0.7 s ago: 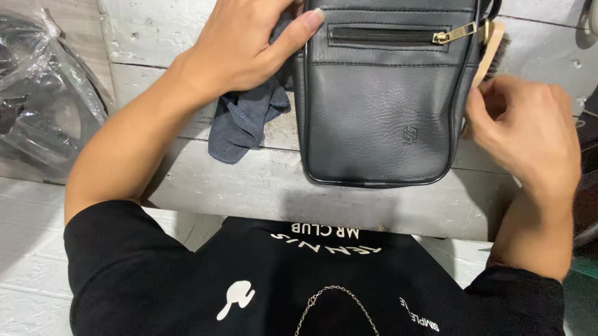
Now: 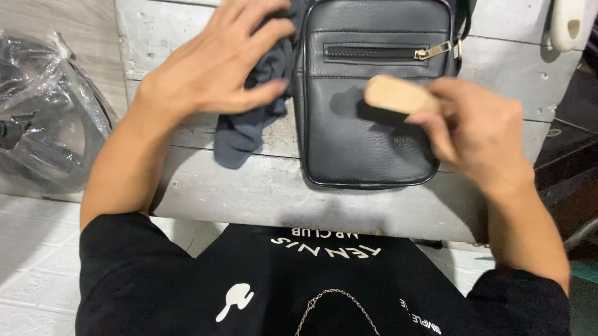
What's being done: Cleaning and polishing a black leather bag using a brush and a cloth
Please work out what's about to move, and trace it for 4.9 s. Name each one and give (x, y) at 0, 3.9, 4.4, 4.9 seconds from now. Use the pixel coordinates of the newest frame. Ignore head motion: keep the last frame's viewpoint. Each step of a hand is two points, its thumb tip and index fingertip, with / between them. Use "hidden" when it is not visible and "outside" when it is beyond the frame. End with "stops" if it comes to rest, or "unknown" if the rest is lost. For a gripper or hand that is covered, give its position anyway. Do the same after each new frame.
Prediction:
dark blue-grey cloth: (256, 93) (325, 5) stops
wooden-handled brush: (404, 98) (374, 91) (352, 139) (358, 133)
left hand: (282, 86)/(291, 31) outside outside outside
right hand: (414, 114)/(432, 85) (390, 112)/(378, 88) (385, 141)/(361, 127) (384, 140)/(368, 118)

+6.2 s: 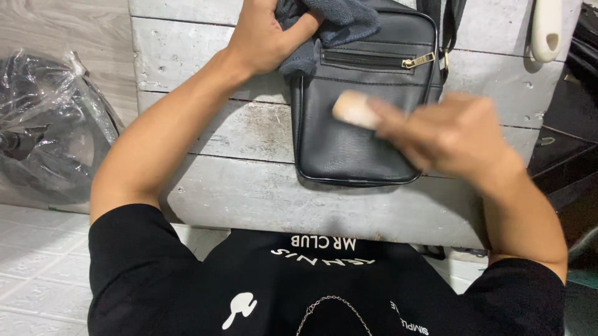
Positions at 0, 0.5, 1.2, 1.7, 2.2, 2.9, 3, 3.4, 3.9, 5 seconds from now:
wooden-handled brush: (364, 113) (389, 76) (344, 158) (345, 165) (348, 88) (329, 128) (343, 90) (345, 87) (345, 86) (353, 117)
right hand: (385, 132)/(372, 109) (402, 95)/(397, 67) (380, 158)/(353, 142) (375, 165)/(355, 151) (368, 103)/(353, 88) (352, 136)/(335, 116) (359, 110)/(346, 88) (362, 101)/(350, 79) (362, 101)/(351, 79) (383, 119)/(364, 112)

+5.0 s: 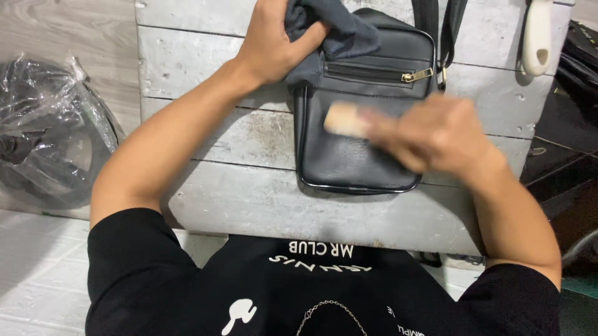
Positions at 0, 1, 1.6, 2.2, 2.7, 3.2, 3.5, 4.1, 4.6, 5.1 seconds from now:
black leather shoulder bag: (364, 105) (359, 103) (359, 106) (359, 106) (356, 104) (357, 105) (356, 105) (359, 106) (369, 114) (369, 116)
dark blue-grey cloth: (328, 35) (322, 114) (299, 49) (296, 48) (291, 45) (294, 44) (293, 44) (296, 49) (297, 58) (296, 65)
wooden-handled brush: (354, 123) (393, 51) (357, 142) (354, 143) (405, 46) (392, 62) (380, 76) (385, 51) (361, 88) (364, 55)
left hand: (325, 18)/(319, 6) (344, 149)/(330, 140) (333, 55)/(288, 18) (320, 37)/(294, 34) (316, 30)/(292, 33) (323, 37)/(297, 31) (323, 37)/(293, 33) (325, 40)/(299, 34) (321, 38)/(305, 43) (324, 46)/(305, 49)
right hand: (383, 125)/(365, 118) (407, 72)/(404, 41) (378, 149)/(366, 127) (375, 151)/(363, 123) (413, 75)/(414, 46) (412, 75)/(410, 51) (399, 94)/(394, 66) (397, 78)/(396, 51) (382, 99)/(376, 73) (376, 80)/(373, 52)

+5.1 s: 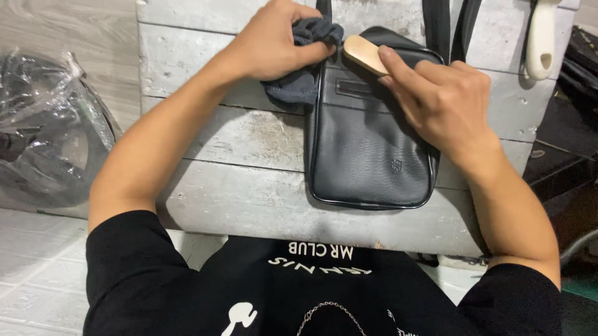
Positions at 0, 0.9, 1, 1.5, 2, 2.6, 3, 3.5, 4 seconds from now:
black leather shoulder bag: (374, 119) (376, 120) (376, 119) (375, 119) (374, 119) (377, 122) (378, 123) (379, 119) (368, 100)
dark blue-grey cloth: (302, 65) (301, 66) (301, 64) (307, 63) (296, 66) (290, 71) (300, 74) (300, 74) (286, 58)
wooden-handled brush: (371, 57) (378, 84) (397, 62) (371, 101) (380, 71) (356, 65) (385, 49) (369, 99) (432, 39)
left hand: (330, 47)/(312, 49) (332, 46)/(314, 51) (331, 46)/(312, 51) (342, 53)/(307, 47) (325, 45)/(301, 48) (326, 45)/(301, 50) (344, 64)/(312, 59) (336, 60)/(324, 58) (319, 39)/(308, 34)
right hand: (382, 82)/(381, 54) (397, 100)/(392, 74) (406, 88)/(406, 60) (394, 113)/(385, 90) (393, 89)/(389, 64) (374, 78)/(369, 52) (393, 77)/(393, 48) (392, 120)/(381, 94) (437, 66)/(435, 44)

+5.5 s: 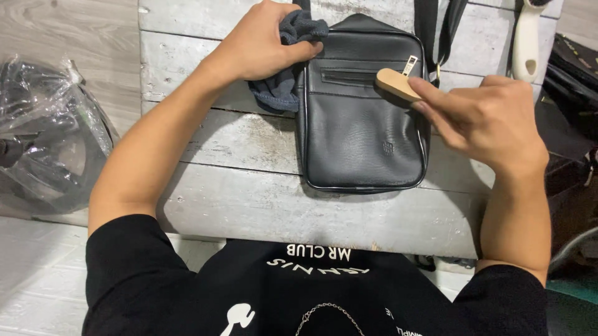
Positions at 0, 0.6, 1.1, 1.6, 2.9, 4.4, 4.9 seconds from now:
black leather shoulder bag: (363, 105) (367, 110) (368, 110) (368, 110) (367, 109) (362, 96) (362, 93)
dark blue-grey cloth: (283, 67) (290, 71) (289, 69) (291, 69) (290, 70) (280, 57) (281, 53)
wooden-handled brush: (405, 88) (337, 99) (415, 97) (385, 89) (356, 99) (433, 38) (409, 55)
left hand: (316, 47)/(300, 46) (324, 53)/(307, 52) (322, 52)/(310, 52) (323, 52)/(311, 51) (323, 53)/(309, 51) (312, 31)/(295, 33) (313, 31)/(299, 32)
right hand: (415, 106)/(407, 88) (356, 109)/(344, 91) (430, 111)/(423, 88) (398, 102)/(388, 82) (379, 115)/(363, 92) (436, 64)/(435, 38) (423, 83)/(418, 60)

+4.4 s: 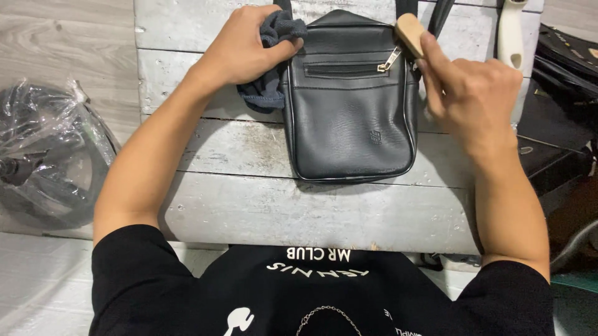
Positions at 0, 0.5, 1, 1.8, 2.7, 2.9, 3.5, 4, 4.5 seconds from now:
wooden-handled brush: (415, 39) (393, 57) (434, 40) (415, 49) (391, 64) (382, 64) (379, 65) (374, 81) (372, 78)
right hand: (420, 64)/(416, 39) (409, 83)/(401, 61) (443, 59)/(442, 45) (427, 68)/(426, 53) (394, 79)/(399, 71) (398, 83)/(399, 70) (394, 82)/(388, 65) (397, 87)/(383, 58) (400, 93)/(378, 66)

